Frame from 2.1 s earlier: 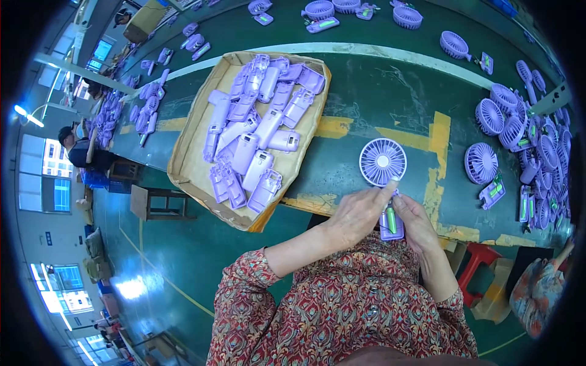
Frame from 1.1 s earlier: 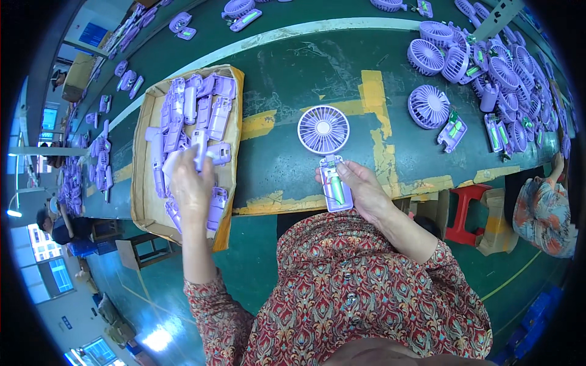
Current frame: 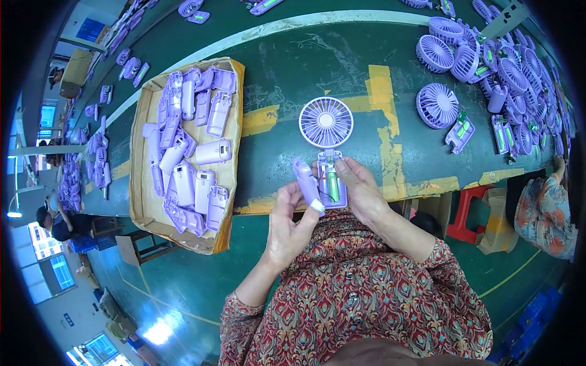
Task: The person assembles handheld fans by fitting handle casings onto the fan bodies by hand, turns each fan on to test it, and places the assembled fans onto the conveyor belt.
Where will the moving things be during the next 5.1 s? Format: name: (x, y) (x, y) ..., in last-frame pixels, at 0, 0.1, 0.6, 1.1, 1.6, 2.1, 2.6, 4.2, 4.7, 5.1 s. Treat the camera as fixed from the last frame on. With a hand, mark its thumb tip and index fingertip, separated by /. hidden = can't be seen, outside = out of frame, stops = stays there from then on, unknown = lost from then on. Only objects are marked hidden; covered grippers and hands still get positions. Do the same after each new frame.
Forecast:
purple handheld fan body: (329, 146) (328, 147) (325, 146) (328, 147) (324, 146) (321, 147) (319, 147) (337, 145) (361, 149) (361, 100)
purple handle casing: (307, 183) (311, 181) (341, 187) (302, 176) (328, 184) (323, 182) (321, 182) (333, 182) (348, 185) (359, 138)
left hand: (317, 205)/(304, 184) (322, 205)/(305, 182) (345, 212)/(323, 187) (312, 201)/(292, 178) (333, 206)/(306, 172) (330, 202)/(304, 172) (328, 202)/(302, 173) (337, 198)/(331, 196) (350, 204)/(337, 193) (342, 170)/(338, 167)
right hand: (338, 160)/(323, 162) (339, 161)/(324, 162) (336, 163)/(323, 161) (337, 160)/(322, 161) (340, 175)/(322, 158) (339, 188)/(318, 159) (335, 190)/(316, 161) (346, 173)/(329, 157) (353, 173)/(343, 155) (352, 128)/(347, 115)

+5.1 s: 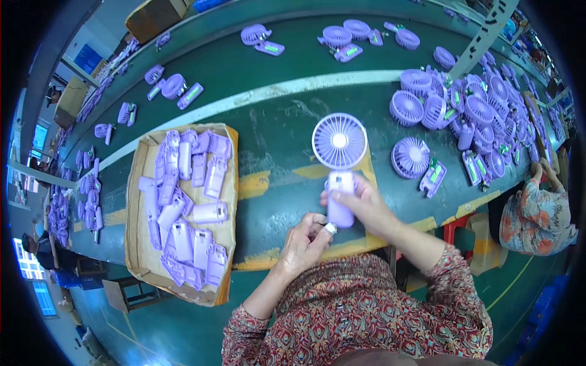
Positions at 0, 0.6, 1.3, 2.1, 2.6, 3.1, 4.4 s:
purple handheld fan body: (341, 165) (316, 39) (332, 38) stops
purple handle casing: (341, 199) (321, 48) (339, 49) stops
purple handheld fan body: (260, 39) (260, 39) (285, 60) (357, 231) (349, 229) (324, 238) (324, 219)
left hand: (327, 227)/(324, 224) (323, 227)/(321, 222) (321, 223)/(320, 220) (337, 218)/(350, 184) (312, 244)/(301, 217) (297, 223)/(280, 187) (319, 234)/(316, 226)
right hand: (334, 191)/(329, 179) (311, 55)/(317, 43) (281, 79)/(290, 82) (350, 268)/(354, 254) (374, 218)/(374, 202) (343, 235)/(338, 239) (329, 223)/(321, 231)

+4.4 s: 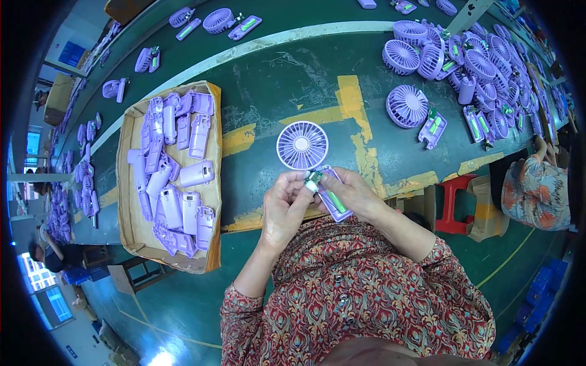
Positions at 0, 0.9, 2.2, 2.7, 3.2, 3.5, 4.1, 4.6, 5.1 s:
left hand: (312, 187)/(309, 178) (303, 193)/(303, 187) (306, 190)/(304, 187) (310, 196)/(317, 179) (313, 203)/(320, 178) (315, 199)/(320, 177) (315, 194)/(325, 177) (313, 193)/(321, 173) (212, 150)/(201, 135)
right hand: (323, 174)/(315, 184) (330, 161)/(315, 176) (327, 173)/(313, 180) (324, 182)/(311, 180) (324, 190)/(312, 179) (329, 179)/(315, 176) (328, 182)/(314, 179) (329, 178)/(315, 177) (333, 176)/(318, 176)

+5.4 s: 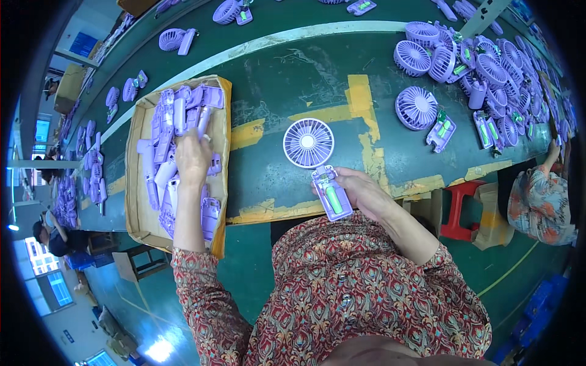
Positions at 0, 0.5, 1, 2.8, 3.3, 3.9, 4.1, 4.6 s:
purple handheld fan body: (317, 164) (321, 165) (320, 161) (319, 164) (319, 166) (322, 164) (327, 162) (339, 166)
purple handle casing: (203, 124) (275, 177) (282, 177) (321, 195) (321, 197) (324, 195) (324, 194) (332, 201)
left hand: (202, 138)/(196, 133) (275, 191)/(264, 172) (287, 195)/(267, 179) (331, 219)/(305, 187) (328, 220)/(304, 190) (330, 217)/(307, 186) (329, 205)/(324, 203) (338, 211)/(329, 200)
right hand: (336, 179)/(320, 178) (333, 176)/(320, 181) (330, 175)/(317, 174) (325, 187)/(317, 173) (325, 188)/(316, 173) (324, 186)/(318, 171) (330, 185)/(321, 170) (333, 194)/(326, 173)

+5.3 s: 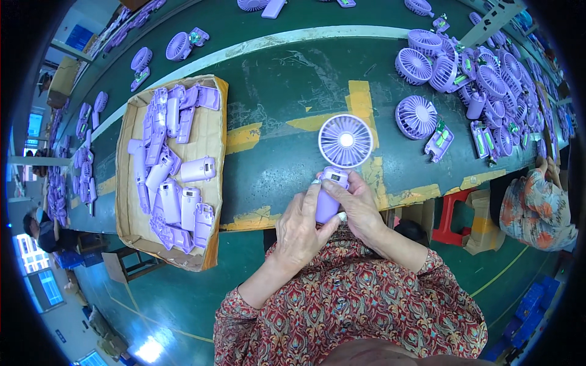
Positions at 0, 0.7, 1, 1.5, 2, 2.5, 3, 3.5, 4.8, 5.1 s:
purple handheld fan body: (340, 164) (325, 160) (325, 160) (322, 164) (321, 166) (320, 165) (333, 164) (331, 165) (329, 164) (325, 164)
purple handle casing: (331, 194) (319, 193) (318, 193) (317, 198) (318, 200) (319, 199) (290, 165) (283, 166) (287, 180) (316, 198)
left hand: (335, 212)/(316, 185) (324, 212)/(309, 182) (322, 211)/(308, 183) (321, 214)/(308, 188) (316, 219)/(307, 191) (322, 217)/(310, 192) (302, 193)/(300, 176) (316, 185)/(318, 182) (292, 196)/(272, 186) (322, 217)/(300, 187)
right hand: (330, 183)/(326, 169) (332, 188)/(322, 167) (332, 189)/(322, 167) (329, 195)/(318, 174) (326, 201)/(317, 174) (325, 193)/(314, 178) (336, 186)/(324, 178) (330, 192)/(323, 178) (335, 180)/(322, 181) (333, 185)/(320, 179)

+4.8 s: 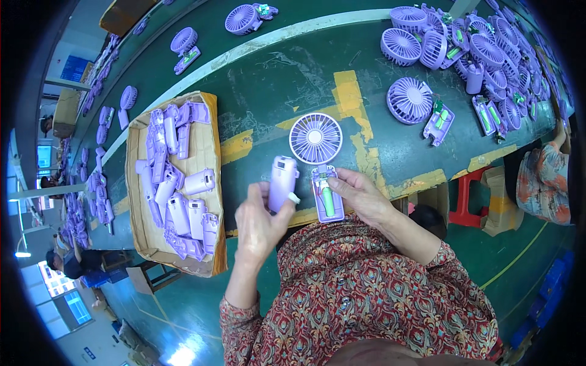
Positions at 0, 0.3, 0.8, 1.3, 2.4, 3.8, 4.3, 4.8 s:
purple handheld fan body: (321, 162) (319, 162) (318, 161) (313, 166) (318, 153) outside stops
purple handle casing: (282, 183) (312, 199) (318, 197) (318, 199) (319, 189) outside stops
purple handheld fan body: (247, 17) (247, 17) (247, 17) (247, 17) (247, 17) outside (243, 161) (215, 241)
left hand: (289, 199)/(269, 190) (320, 217)/(295, 190) (321, 217)/(300, 189) (326, 220)/(303, 191) (330, 200)/(323, 192) (312, 162)/(311, 155) (290, 164)/(269, 139) (245, 197)/(240, 166)
right hand: (330, 178)/(318, 180) (327, 184)/(315, 178) (328, 197)/(311, 173) (322, 196)/(315, 171) (325, 181)/(317, 162) (312, 3)/outside (294, 181)/(291, 121) (322, 196)/(284, 179)

